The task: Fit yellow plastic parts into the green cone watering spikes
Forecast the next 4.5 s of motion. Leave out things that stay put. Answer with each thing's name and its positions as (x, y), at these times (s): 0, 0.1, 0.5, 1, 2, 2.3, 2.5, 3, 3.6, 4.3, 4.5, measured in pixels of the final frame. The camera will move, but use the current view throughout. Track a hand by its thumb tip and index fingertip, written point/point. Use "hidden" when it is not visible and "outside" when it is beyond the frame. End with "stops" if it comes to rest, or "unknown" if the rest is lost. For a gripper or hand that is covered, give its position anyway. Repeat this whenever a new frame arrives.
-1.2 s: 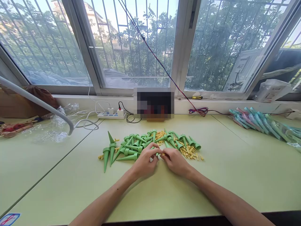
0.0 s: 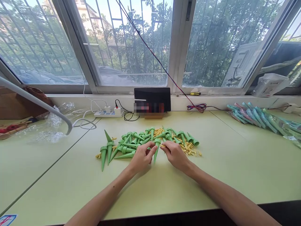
left hand: (158, 147)/(157, 151) (158, 148)/(157, 150) (157, 148)/(155, 151) (157, 147)/(156, 146) (156, 142)/(156, 159) (157, 144)/(157, 156) (158, 146)/(156, 154) (159, 149)/(157, 152) (158, 150)/(162, 146) (156, 143)/(154, 152) (157, 144)/(154, 156)
right hand: (162, 147)/(162, 151) (162, 147)/(164, 153) (161, 147)/(166, 155) (162, 145)/(165, 152) (160, 150)/(161, 156) (160, 149)/(161, 156) (160, 150)/(161, 156) (161, 149)/(164, 156) (162, 148)/(163, 155) (161, 147)/(163, 154) (160, 149)/(165, 157)

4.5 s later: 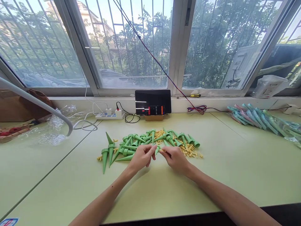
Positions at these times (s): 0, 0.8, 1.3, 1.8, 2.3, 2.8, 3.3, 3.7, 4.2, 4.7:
green cone watering spike: (158, 150) (158, 150) (158, 152) (158, 153) (159, 152) (159, 150) (159, 148) (159, 147) (161, 142) (155, 150)
left hand: (158, 146)/(155, 158) (160, 147)/(158, 156) (160, 149)/(158, 156) (160, 151)/(158, 156) (160, 153)/(157, 156) (159, 152)/(157, 156) (159, 151)/(157, 156) (158, 150)/(158, 155) (154, 142)/(156, 153) (155, 142)/(158, 161)

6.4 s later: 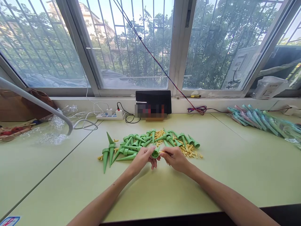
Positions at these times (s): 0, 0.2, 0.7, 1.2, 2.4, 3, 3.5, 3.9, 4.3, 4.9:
green cone watering spike: (156, 153) (157, 152) (159, 150) (160, 148) (161, 149) (160, 148) (159, 150) (160, 153) (161, 155) (160, 152)
left hand: (156, 146)/(159, 161) (158, 147)/(160, 160) (160, 151)/(158, 158) (162, 154)/(160, 157) (159, 153)/(164, 149) (157, 145)/(156, 154) (160, 147)/(159, 158) (163, 151)/(159, 159) (163, 153)/(158, 158) (163, 152)/(160, 156)
right hand: (160, 153)/(161, 160) (161, 152)/(161, 159) (162, 149)/(165, 157) (163, 147)/(169, 156) (164, 145)/(169, 157) (164, 145)/(170, 153) (164, 147)/(168, 155) (164, 147)/(167, 156) (163, 146)/(166, 157) (161, 148)/(164, 159)

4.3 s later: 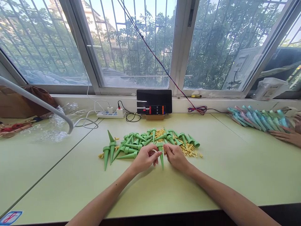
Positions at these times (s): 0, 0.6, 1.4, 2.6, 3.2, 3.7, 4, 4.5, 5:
left hand: (163, 152)/(158, 157) (163, 150)/(160, 155) (163, 150)/(158, 155) (162, 153)/(161, 145) (159, 154)/(159, 146) (157, 150)/(157, 148) (156, 149)/(155, 153) (157, 151)/(157, 157) (159, 152)/(159, 157)
right hand: (164, 145)/(166, 155) (161, 147)/(164, 157) (158, 152)/(162, 157) (160, 150)/(166, 157) (163, 150)/(165, 155) (161, 154)/(164, 160) (160, 159)/(164, 163) (161, 154)/(163, 159) (177, 136)/(176, 139)

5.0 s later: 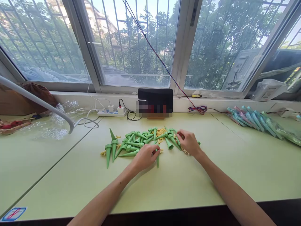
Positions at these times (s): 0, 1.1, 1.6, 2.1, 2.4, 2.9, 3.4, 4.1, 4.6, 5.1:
small yellow plastic part: hidden hidden hidden (176, 139) (164, 148) (163, 148) (162, 148) (167, 141) stops
left hand: (159, 150)/(159, 155) (160, 150)/(159, 156) (160, 150)/(159, 156) (159, 149)/(160, 154) (161, 151)/(164, 147) (160, 149)/(161, 153) (160, 149)/(159, 155) (157, 147)/(158, 144) (157, 150)/(158, 146) (160, 152)/(160, 146)
right hand: (177, 135)/(176, 137) (183, 141)/(184, 143) (184, 145)/(185, 146) (177, 141)/(179, 144) (165, 152)/(167, 153) (164, 151)/(163, 152) (163, 149)/(164, 154) (167, 143)/(167, 145) stops

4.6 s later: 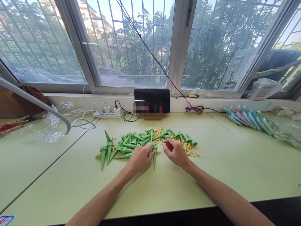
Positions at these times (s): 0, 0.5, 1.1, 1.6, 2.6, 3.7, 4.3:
green cone watering spike: (155, 154) (156, 158) (156, 159) (154, 148) stops
yellow plastic valve: (159, 153) (160, 156) (160, 157) (159, 145) stops
left hand: (154, 151)/(155, 148) (157, 153)/(157, 148) (158, 156)/(158, 151) (156, 149)/(154, 144) stops

